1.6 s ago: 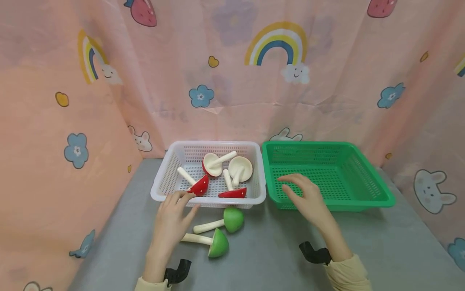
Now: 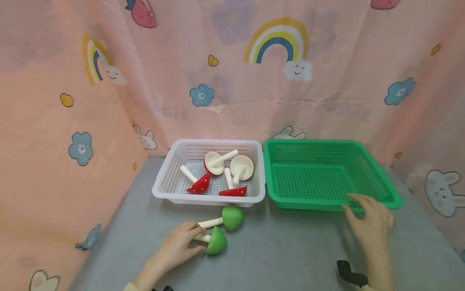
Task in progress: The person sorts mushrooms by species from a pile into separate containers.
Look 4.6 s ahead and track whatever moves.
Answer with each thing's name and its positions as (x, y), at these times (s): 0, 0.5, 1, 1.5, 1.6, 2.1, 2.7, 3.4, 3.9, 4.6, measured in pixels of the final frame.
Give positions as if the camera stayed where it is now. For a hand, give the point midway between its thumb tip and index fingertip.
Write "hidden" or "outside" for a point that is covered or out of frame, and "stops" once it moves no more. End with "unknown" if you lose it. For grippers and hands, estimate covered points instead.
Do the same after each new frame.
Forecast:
green-capped toy mushroom with white stem: (209, 239) (208, 240) (213, 240) (233, 237) (237, 234) (264, 216) (287, 197) (304, 183) (312, 186) (306, 190)
left hand: (212, 240) (211, 239) (216, 238) (235, 234) (240, 232) (265, 216) (289, 197) (305, 185) (312, 186) (312, 191)

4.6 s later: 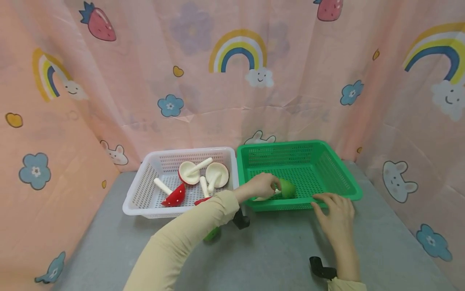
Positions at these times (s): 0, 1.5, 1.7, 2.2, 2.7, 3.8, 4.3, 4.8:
green-capped toy mushroom with white stem: (279, 190) (263, 186) stops
green-capped toy mushroom with white stem: (207, 234) (207, 234) (207, 234) (207, 234) (193, 231) (197, 230) (211, 228) (229, 226)
left hand: (284, 190) (253, 211) (245, 216) (229, 222) (225, 227) (226, 231) (239, 230) (258, 223)

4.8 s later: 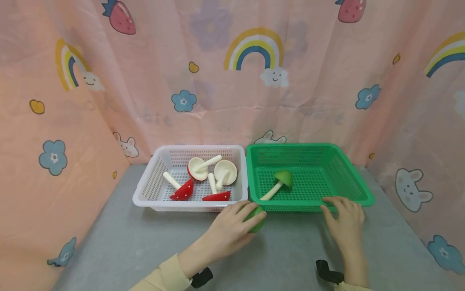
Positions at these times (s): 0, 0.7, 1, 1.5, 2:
green-capped toy mushroom with white stem: (245, 221) (277, 205) (289, 192) (296, 178) (294, 184)
left hand: (267, 222) (300, 205) (311, 193) (315, 175) (311, 183)

